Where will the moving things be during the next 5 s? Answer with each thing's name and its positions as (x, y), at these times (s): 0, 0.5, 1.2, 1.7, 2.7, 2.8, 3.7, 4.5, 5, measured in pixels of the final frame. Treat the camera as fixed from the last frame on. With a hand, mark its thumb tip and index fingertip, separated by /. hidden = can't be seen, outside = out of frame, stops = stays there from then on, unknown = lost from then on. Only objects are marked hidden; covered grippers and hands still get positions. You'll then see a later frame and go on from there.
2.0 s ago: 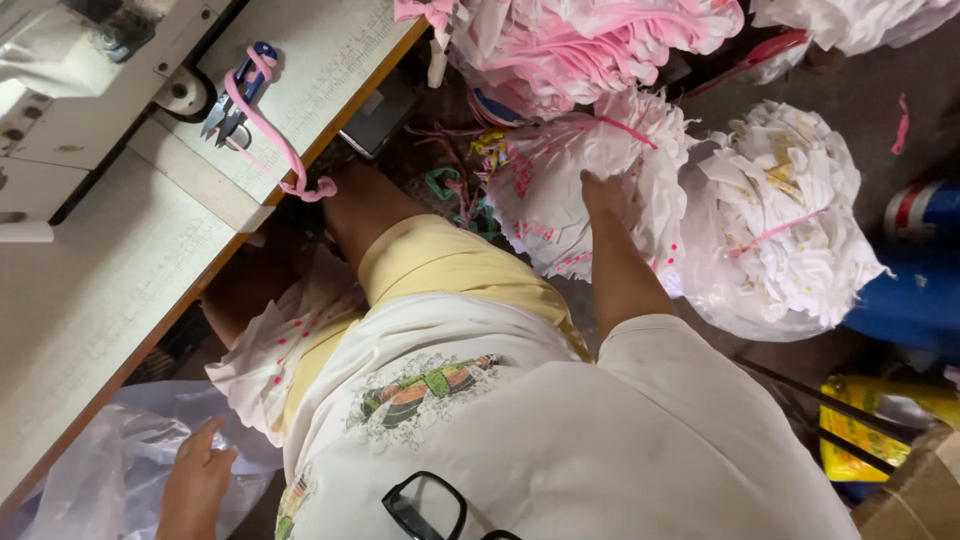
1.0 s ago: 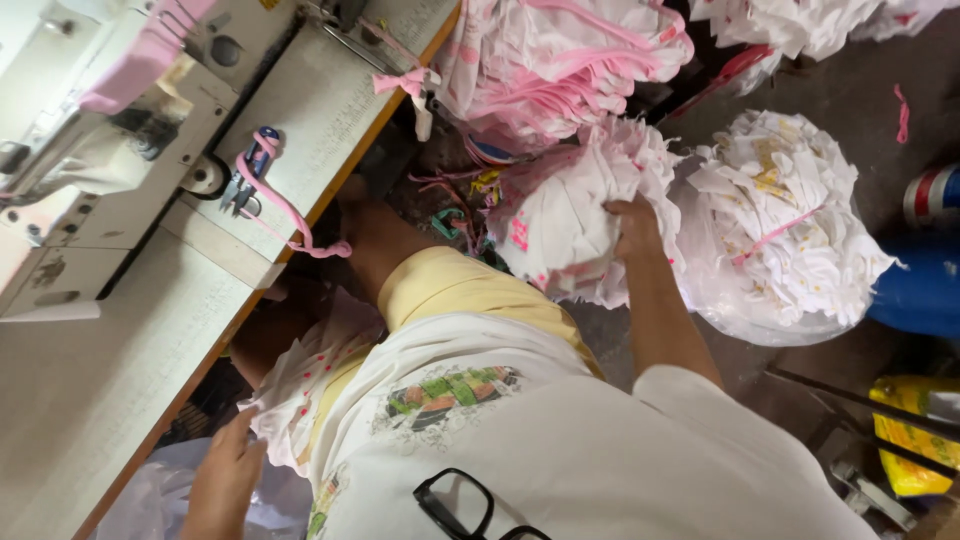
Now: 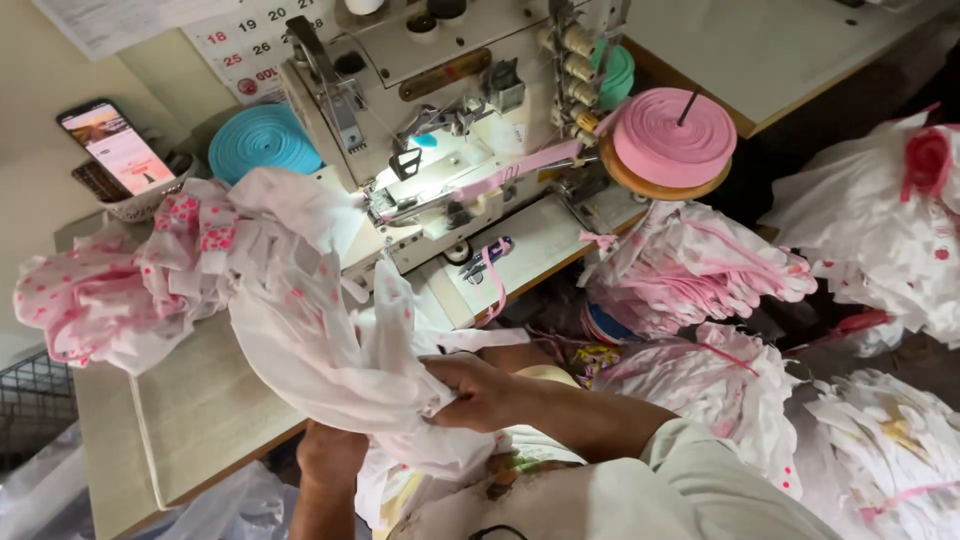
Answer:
bunch of white fabric pieces with pink flowers: (360, 360) (350, 362) (153, 396) (138, 425) stops
white garment piece with pink flowers: hidden hidden (327, 361) (349, 347) (410, 303) (415, 293) (372, 269) (399, 268) (432, 313)
left hand: (385, 425)/(404, 374) (334, 365)/(326, 316) (228, 416)/(220, 386) (300, 309)/(298, 302) (398, 245)/(384, 220) (392, 242)/(381, 225) (409, 309)/(382, 265) (421, 323)/(419, 310) (407, 362)/(417, 348)
right hand: (417, 418)/(416, 406) (379, 367)/(348, 338) (399, 337)/(390, 320) (399, 343)/(403, 333) (444, 292)/(443, 299) (444, 286)/(442, 291) (430, 288)/(428, 291) (415, 280)/(413, 267) (559, 244)/(552, 229)

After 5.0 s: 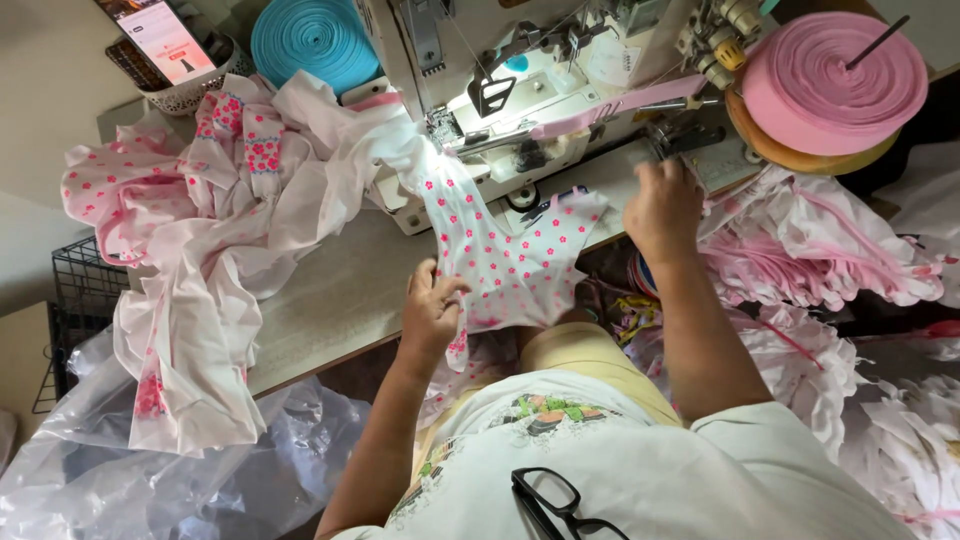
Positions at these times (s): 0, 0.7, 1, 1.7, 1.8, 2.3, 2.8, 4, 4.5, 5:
white garment piece with pink flowers: (487, 255) (443, 235) (433, 206) (369, 106) (353, 91) (412, 241) (526, 234) (428, 254) (466, 232) (459, 230)
left hand: (454, 303)/(468, 291) (413, 228)/(414, 192) (403, 133)/(405, 118) (407, 136)/(405, 113) (395, 122)/(395, 108) (397, 274)/(398, 285) (487, 360)/(480, 339) (433, 206)/(419, 155) (450, 168)/(431, 152) (425, 147)/(400, 119)
right hand: (646, 195)/(639, 175) (492, 227)/(492, 241) (485, 216)/(484, 227) (457, 183)/(445, 176) (451, 185)/(443, 169) (489, 213)/(463, 213) (619, 218)/(620, 232) (470, 255)/(465, 258) (523, 217)/(520, 227) (508, 229)/(509, 240)

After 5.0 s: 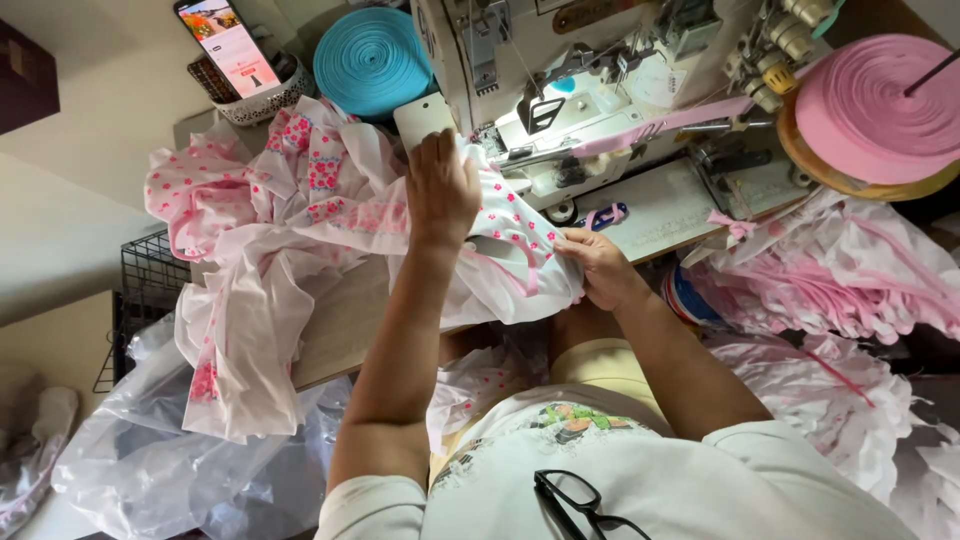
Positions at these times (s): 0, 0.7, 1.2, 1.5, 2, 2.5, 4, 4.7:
white garment piece with pink flowers: (502, 240) (500, 238) (481, 220) (483, 222) (463, 217) (476, 250) (425, 175) (406, 148)
left hand: (473, 160)/(452, 133) (447, 164)/(438, 162) (491, 271)/(489, 243) (487, 254)/(470, 211) (444, 148)/(437, 113) (442, 301)/(435, 290) (388, 168)/(385, 126) (250, 276)/(234, 276)
right hand: (551, 240)/(551, 251) (555, 241)/(554, 250) (571, 247)/(569, 251) (558, 262)/(559, 271) (499, 233)/(504, 240) (517, 259)/(513, 259) (458, 219)/(448, 195) (385, 256)/(371, 248)

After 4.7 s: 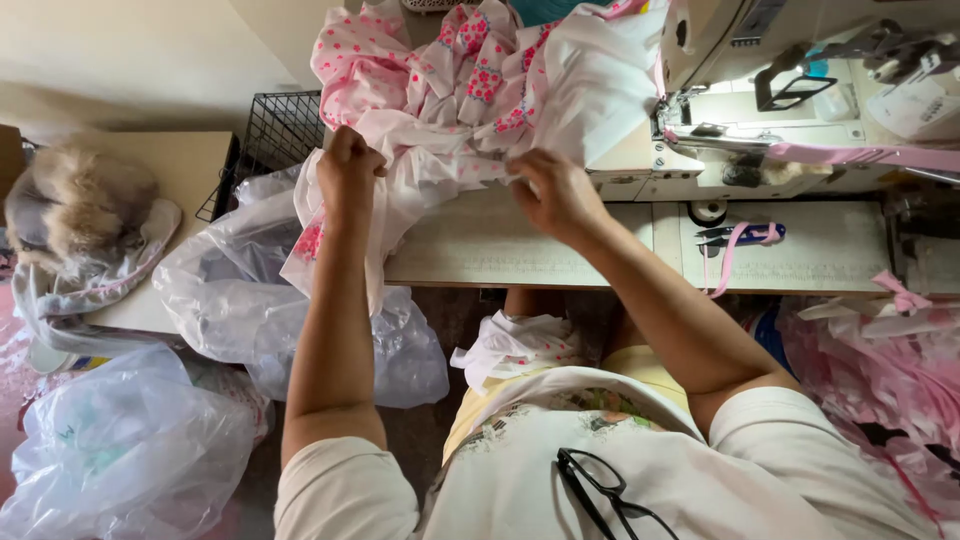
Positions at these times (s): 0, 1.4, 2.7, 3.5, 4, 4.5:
white garment piece with pink flowers: (427, 165) (470, 188) (520, 224) (550, 226) (577, 199) (627, 163)
left hand: (380, 159)/(367, 154) (326, 139)/(330, 115) (605, 151)/(601, 119) (662, 185)/(655, 137) (566, 240)/(575, 217) (596, 109)/(606, 65)
right hand: (517, 188)/(507, 175) (662, 213)/(670, 137) (609, 243)/(601, 212) (676, 263)/(674, 263) (668, 242)/(663, 249) (661, 202)/(653, 208)

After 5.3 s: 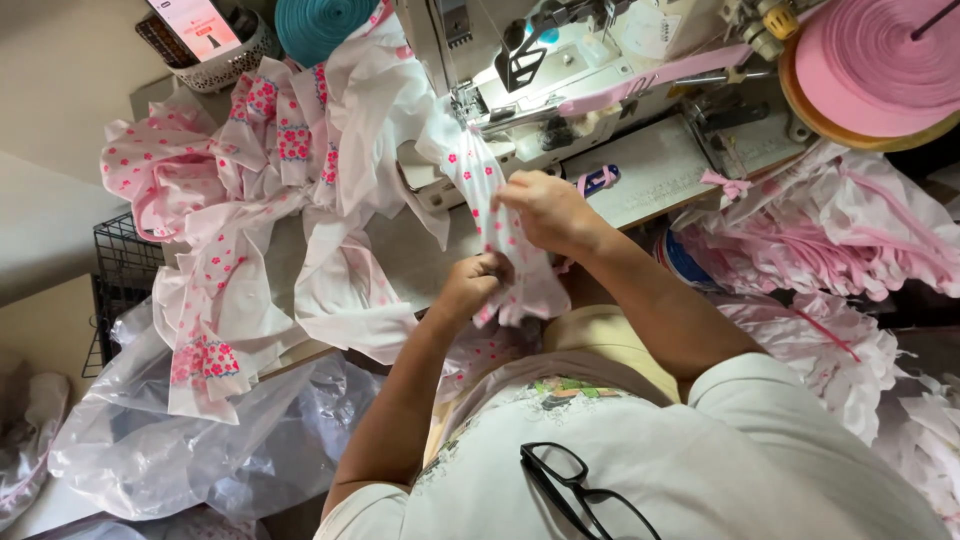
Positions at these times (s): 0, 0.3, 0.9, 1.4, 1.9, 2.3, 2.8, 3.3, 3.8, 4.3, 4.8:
white garment piece with pink flowers: (487, 210) (513, 234) (476, 225) (449, 178) (416, 115) (406, 83) (491, 249) (382, 269) (420, 218) (460, 229) (456, 189)
left hand: (498, 288)/(514, 278) (478, 289)/(484, 284) (436, 257)/(450, 234) (418, 92)/(414, 83) (443, 143)/(432, 103) (387, 104)/(387, 37) (477, 234)/(474, 190) (464, 261)/(468, 272) (442, 189)/(428, 183) (467, 184)/(450, 161) (493, 223)/(484, 193)
right hand: (514, 205)/(502, 206) (616, 231)/(621, 237) (511, 209)/(509, 219) (507, 202)/(507, 215) (495, 186)/(481, 165) (482, 175)/(477, 147) (513, 279)/(508, 273) (399, 247)/(371, 220) (463, 248)/(469, 256) (519, 232)/(523, 239) (539, 209)/(543, 217)

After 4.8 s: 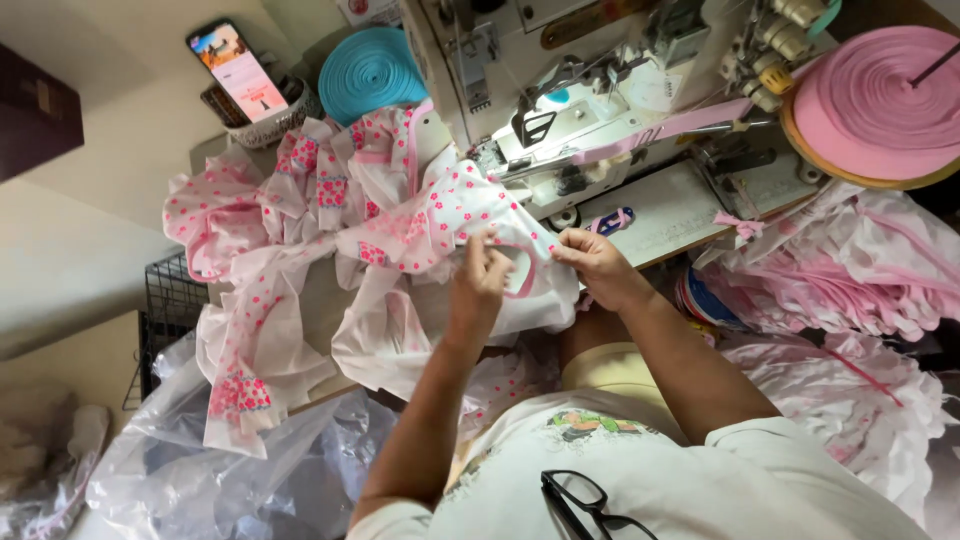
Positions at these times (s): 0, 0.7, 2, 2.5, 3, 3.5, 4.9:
white garment piece with pink flowers: (473, 233) (483, 239) (442, 201) (392, 199) stops
white garment piece with pink flowers: hidden hidden hidden (391, 350) (430, 353) (391, 306) (379, 309)
left hand: (507, 263)/(499, 235) (455, 166)/(450, 135) (422, 178)/(400, 160) (364, 316)/(356, 296) (396, 383)/(407, 335) (350, 316)/(345, 282) (344, 286)/(342, 282)
right hand: (552, 249)/(556, 257) (520, 253)/(518, 261) (497, 210)/(492, 202) (399, 220)/(393, 195) (422, 318)/(417, 286) (515, 371)/(511, 363) (483, 379)/(502, 375)

